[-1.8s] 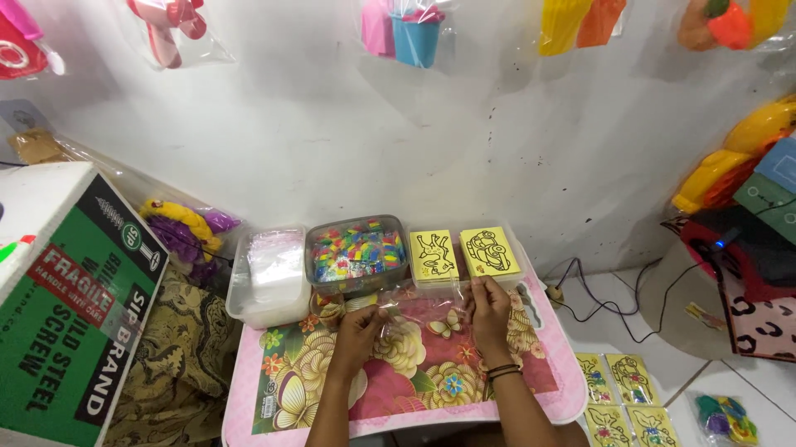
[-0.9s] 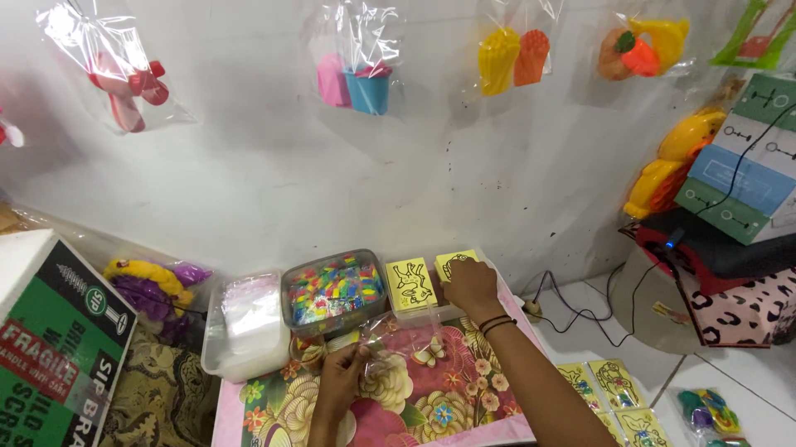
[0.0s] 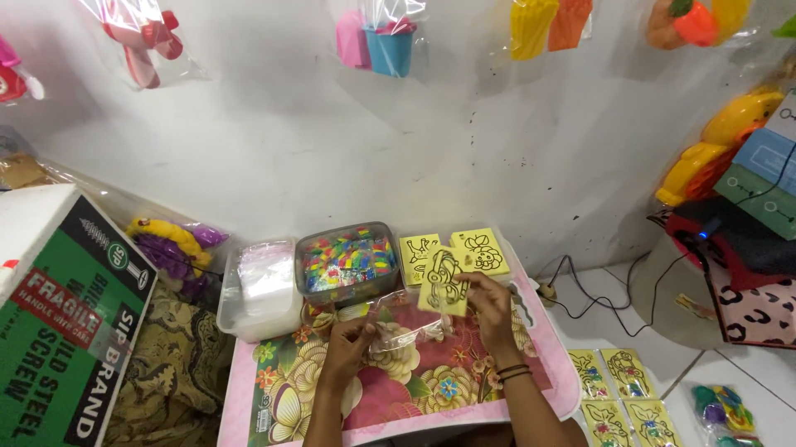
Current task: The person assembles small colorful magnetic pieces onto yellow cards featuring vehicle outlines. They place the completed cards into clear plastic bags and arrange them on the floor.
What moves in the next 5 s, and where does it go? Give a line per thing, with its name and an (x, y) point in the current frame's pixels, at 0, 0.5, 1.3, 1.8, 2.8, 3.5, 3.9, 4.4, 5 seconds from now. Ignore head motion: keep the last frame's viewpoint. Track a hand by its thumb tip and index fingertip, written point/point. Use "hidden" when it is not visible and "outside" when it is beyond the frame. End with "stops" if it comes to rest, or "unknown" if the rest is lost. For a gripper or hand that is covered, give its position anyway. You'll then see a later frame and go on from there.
yellow card with car outline: (444, 283) (471, 298) (467, 300) (460, 308) (439, 319) (412, 314) (409, 312) (400, 319) (396, 320)
left hand: (373, 324)/(383, 338) (372, 321)/(380, 335) (378, 321)/(384, 329) (378, 318)/(381, 334) (393, 326)/(400, 342) (394, 329)/(394, 325) (390, 326)/(389, 324) (394, 330)/(394, 324) (385, 326)/(390, 325)
right hand: (470, 289)/(457, 282) (480, 300)/(491, 281) (477, 297)/(488, 279) (474, 292)/(472, 289) (440, 313)/(445, 296) (445, 310)/(443, 299) (448, 312)/(443, 301) (441, 318)/(432, 306) (436, 321)/(427, 309)

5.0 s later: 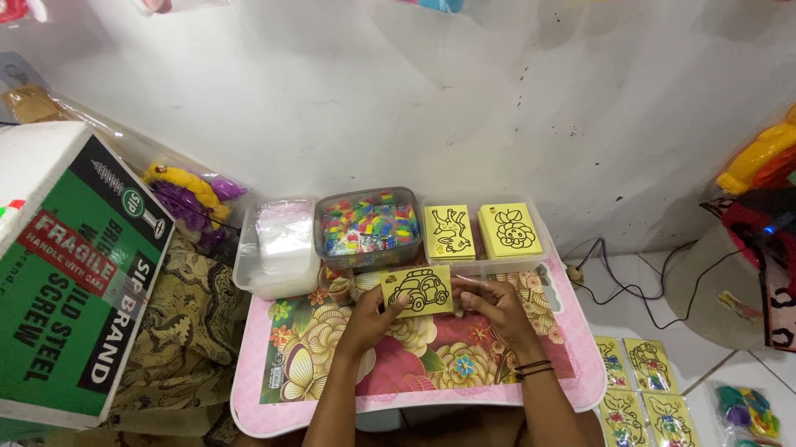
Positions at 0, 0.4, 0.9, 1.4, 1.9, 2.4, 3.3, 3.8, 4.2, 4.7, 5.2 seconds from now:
left hand: (404, 295)/(409, 294) (403, 290)/(407, 293) (404, 289)/(404, 293) (410, 295)/(414, 297) (412, 299)/(417, 295) (410, 289)/(415, 301) (411, 292)/(411, 307) (406, 294)/(409, 309) (404, 294)/(406, 311) (409, 289)/(411, 309) (403, 295)/(415, 299)
right hand: (458, 296)/(450, 282) (480, 283)/(470, 283) (467, 292)/(466, 284) (457, 297)/(456, 290) (457, 293)/(454, 293) (459, 292)/(457, 293) (461, 291)/(459, 291) (460, 297)/(457, 299) (484, 279)/(471, 285) (484, 275)/(474, 270) (487, 273)/(471, 264)

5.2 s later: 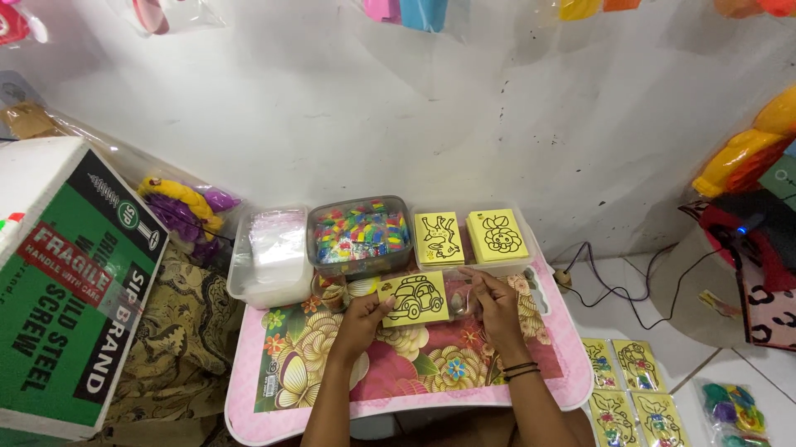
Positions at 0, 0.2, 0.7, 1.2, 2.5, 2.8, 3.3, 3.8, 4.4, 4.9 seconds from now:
small packet of colorful pieces: hidden hidden hidden hidden hidden hidden (377, 230) (408, 234) (495, 273) (472, 286)
left hand: (395, 300)/(407, 303) (392, 300)/(401, 307) (404, 294)/(398, 319) (399, 293)/(394, 317) (394, 293)/(385, 311) (396, 291)/(386, 310) (394, 289)/(393, 307) (392, 292)/(391, 308) (387, 297)/(394, 303) (385, 295)/(396, 294)
right hand: (476, 276)/(461, 267) (476, 276)/(464, 273) (478, 274)/(466, 276) (480, 276)/(470, 279) (396, 238)/(395, 237) (391, 248)/(408, 224) (374, 236)/(382, 233) (421, 237)/(413, 213) (516, 271)/(499, 264) (486, 287)/(482, 276)

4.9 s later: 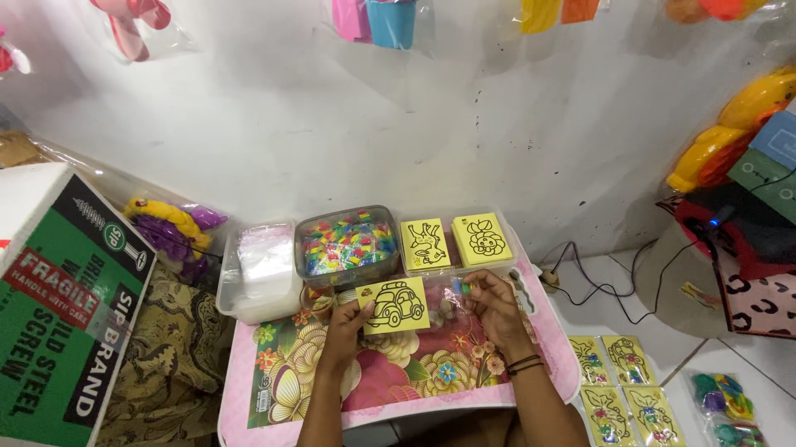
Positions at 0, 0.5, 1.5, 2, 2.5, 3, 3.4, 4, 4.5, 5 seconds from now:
clear plastic bag: (413, 303) (413, 302) (426, 312) (430, 321) (435, 326) (432, 328) (427, 325) (424, 321) stops
yellow card with car outline: (393, 305) (395, 305) (410, 316) (415, 323) (420, 328) (416, 328) (412, 325) stops
small packet of colorful pieces: (459, 292) (449, 290) (426, 309) (427, 313) (420, 316) (415, 320) stops
left hand: (374, 305)/(385, 304) (376, 303)/(384, 313) (391, 316)/(400, 321) (403, 330)/(407, 321) (409, 331)/(410, 327) (409, 326)/(401, 333) (404, 322)/(400, 329) (402, 322)/(398, 326) stops
right hand: (472, 292)/(468, 282) (463, 297)/(463, 284) (440, 312)/(442, 282) (437, 316)/(455, 323) (432, 318)/(448, 318) (429, 323)/(444, 322) (434, 323)/(439, 320) (418, 334)/(421, 314) (426, 331)/(427, 309) (428, 339)/(432, 302)

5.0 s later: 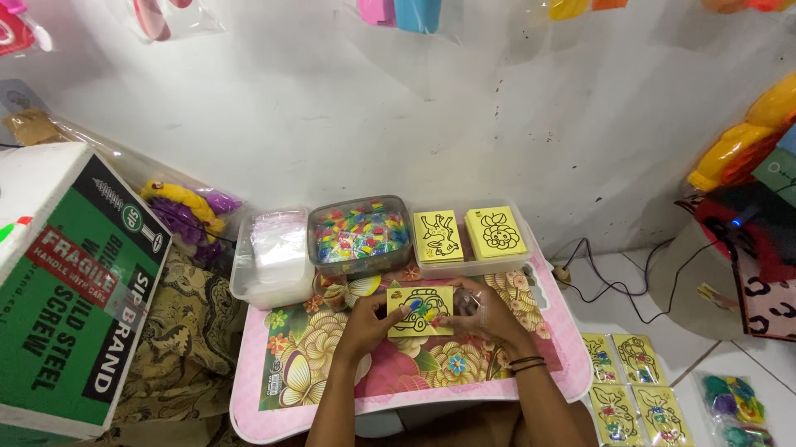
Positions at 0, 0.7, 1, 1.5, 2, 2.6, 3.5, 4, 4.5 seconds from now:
small packet of colorful pieces: (423, 309) (424, 302) (424, 304) (421, 305) (420, 306) (417, 306) (413, 306) (407, 299) (400, 292)
left hand: (411, 308)/(413, 311) (414, 310)/(412, 316) (416, 312)/(410, 323) (420, 313)/(398, 329) (420, 316)/(400, 329) (418, 317)/(406, 329) (420, 316)/(402, 330) (410, 308)/(408, 315) (408, 297)/(403, 314)
right hand: (439, 330)/(444, 293) (440, 313)/(445, 298) (446, 310)/(447, 303) (435, 315)/(439, 304) (439, 312)/(439, 303) (440, 307)/(442, 305) (436, 310)/(446, 306) (445, 296)/(450, 295) (478, 278)/(472, 286)

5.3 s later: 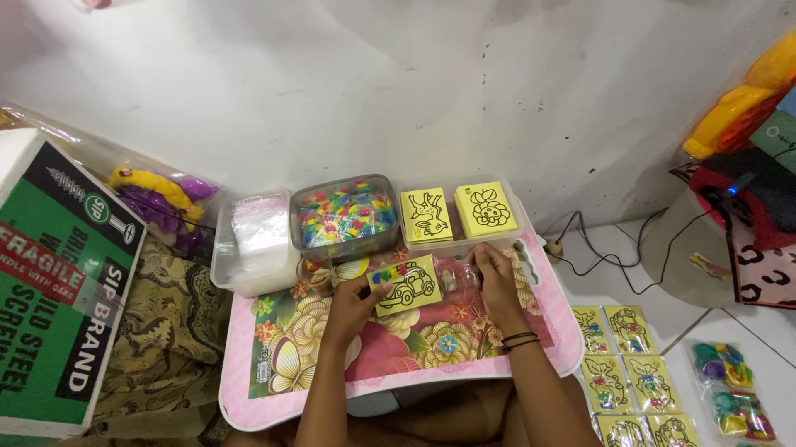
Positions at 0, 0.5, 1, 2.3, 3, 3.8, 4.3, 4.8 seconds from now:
clear plastic bag: (423, 282) (421, 281) (419, 282) (436, 270) (428, 272) (419, 273) (396, 293) (410, 278)
yellow card with car outline: (405, 286) (405, 285) (401, 286) (418, 273) (411, 275) (400, 281) (390, 294) (394, 283)
small thin wooden stick: hidden hidden hidden hidden hidden hidden (331, 267) (465, 252)
left hand: (392, 284)/(394, 282) (389, 284)/(393, 283) (390, 283)/(390, 290) (378, 296)/(382, 293) (373, 293)/(378, 276) (378, 287)/(381, 286) stops
right hand: (479, 245)/(467, 262) (463, 254)/(458, 262) (472, 251)/(466, 256) (321, 288)/(317, 282) (313, 280)/(314, 280) (317, 269)/(320, 267) (334, 270)/(335, 265) (470, 239)/(475, 242)

